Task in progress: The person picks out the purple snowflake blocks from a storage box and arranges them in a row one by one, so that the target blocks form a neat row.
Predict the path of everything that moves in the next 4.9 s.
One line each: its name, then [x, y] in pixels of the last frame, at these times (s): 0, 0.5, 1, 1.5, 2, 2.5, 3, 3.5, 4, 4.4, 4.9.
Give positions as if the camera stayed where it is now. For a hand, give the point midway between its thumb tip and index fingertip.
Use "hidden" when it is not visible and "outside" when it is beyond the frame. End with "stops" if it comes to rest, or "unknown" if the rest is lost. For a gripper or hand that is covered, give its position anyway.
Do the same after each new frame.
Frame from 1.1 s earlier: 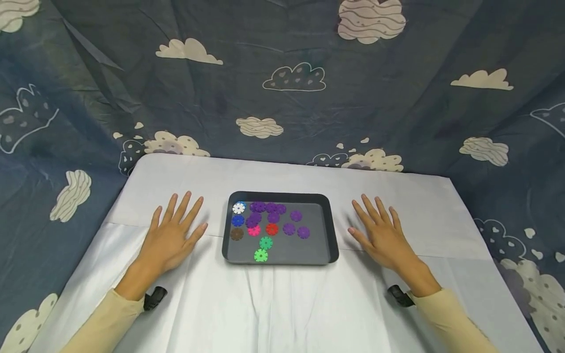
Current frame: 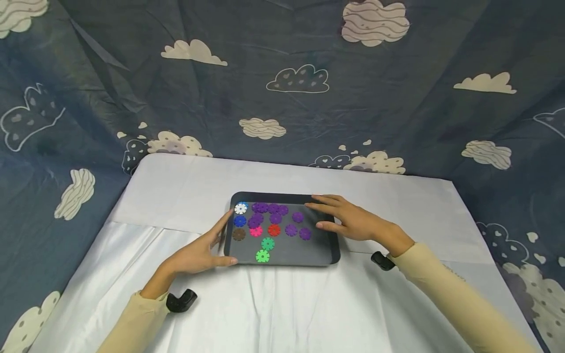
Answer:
purple snowflake block: [298, 217] [298, 217] [298, 217] [299, 216] [298, 216] [298, 216] [299, 216] [300, 215] [312, 209] [331, 202] [355, 207]
right hand: [319, 215] [308, 215] [304, 216] [306, 217] [306, 218] [306, 218] [306, 219] [307, 216] [318, 208] [337, 202] [362, 205]

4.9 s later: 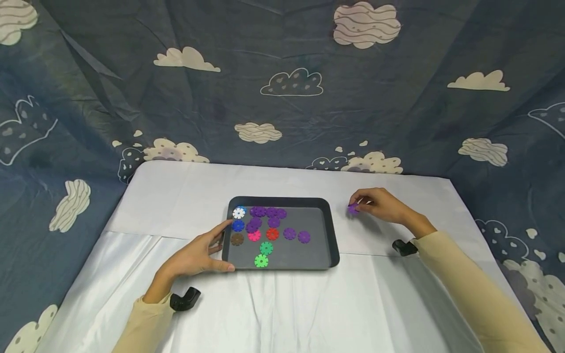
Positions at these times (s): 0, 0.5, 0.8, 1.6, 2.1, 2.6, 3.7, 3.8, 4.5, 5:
right hand: [360, 206] [362, 214] [360, 215] [358, 213] [343, 211] [325, 222] [307, 239] [308, 240] [311, 238] [310, 231]

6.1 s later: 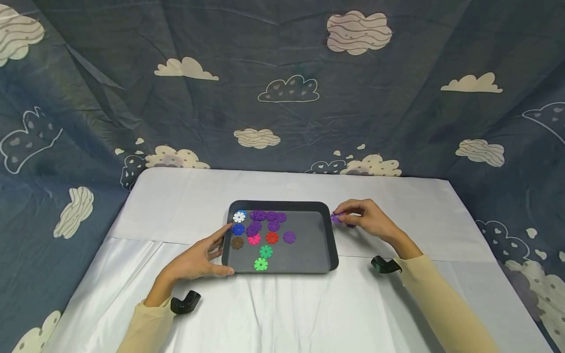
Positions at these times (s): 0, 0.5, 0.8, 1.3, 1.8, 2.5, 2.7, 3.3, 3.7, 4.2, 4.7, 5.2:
purple snowflake block: [335, 219] [358, 216] [363, 221] stops
right hand: [344, 216] [365, 215] [371, 217] [372, 219] [372, 220] [372, 220] [372, 218] [360, 212] [337, 216] [311, 229] [296, 236] [297, 239]

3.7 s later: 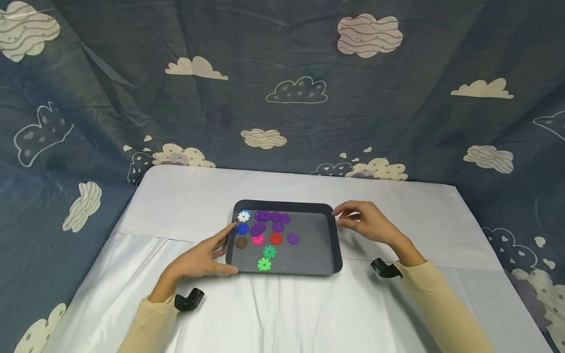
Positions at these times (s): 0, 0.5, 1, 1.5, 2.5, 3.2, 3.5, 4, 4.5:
purple snowflake block: [293, 238] [293, 238] [293, 238] [292, 238] [297, 235] [301, 235] [299, 232] [307, 220] [331, 210]
right hand: [342, 218] [315, 231] [301, 237] [301, 240] [306, 240] [308, 235] [307, 229] [315, 218] [340, 208]

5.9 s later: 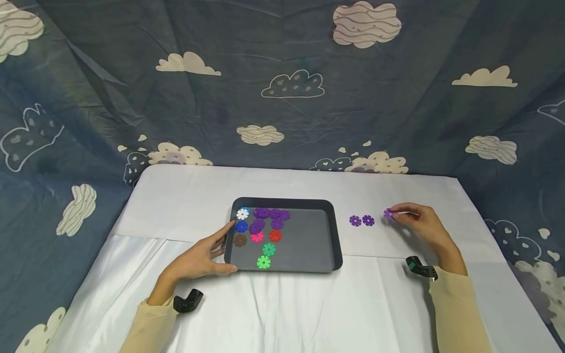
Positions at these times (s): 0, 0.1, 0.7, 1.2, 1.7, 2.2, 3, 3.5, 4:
right hand: [397, 212] [396, 213] [391, 216] [391, 219] [392, 219] [391, 219] [378, 210] [344, 208] [303, 216]

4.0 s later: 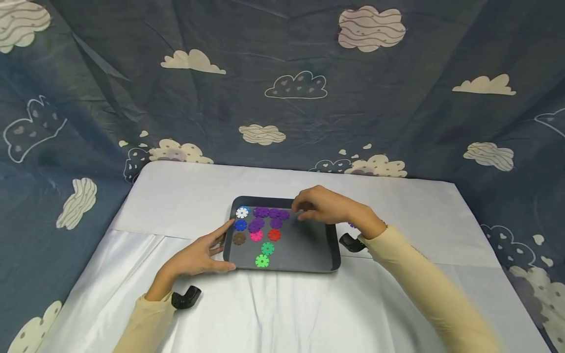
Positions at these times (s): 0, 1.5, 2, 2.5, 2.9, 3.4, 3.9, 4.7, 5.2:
purple snowflake block: [254, 227] [255, 227] [258, 224] [257, 223] [260, 218] [277, 206] [302, 197] [349, 200] [381, 212]
right hand: [303, 216] [262, 230] [264, 228] [265, 223] [269, 220] [286, 208] [310, 199] [357, 199] [389, 209]

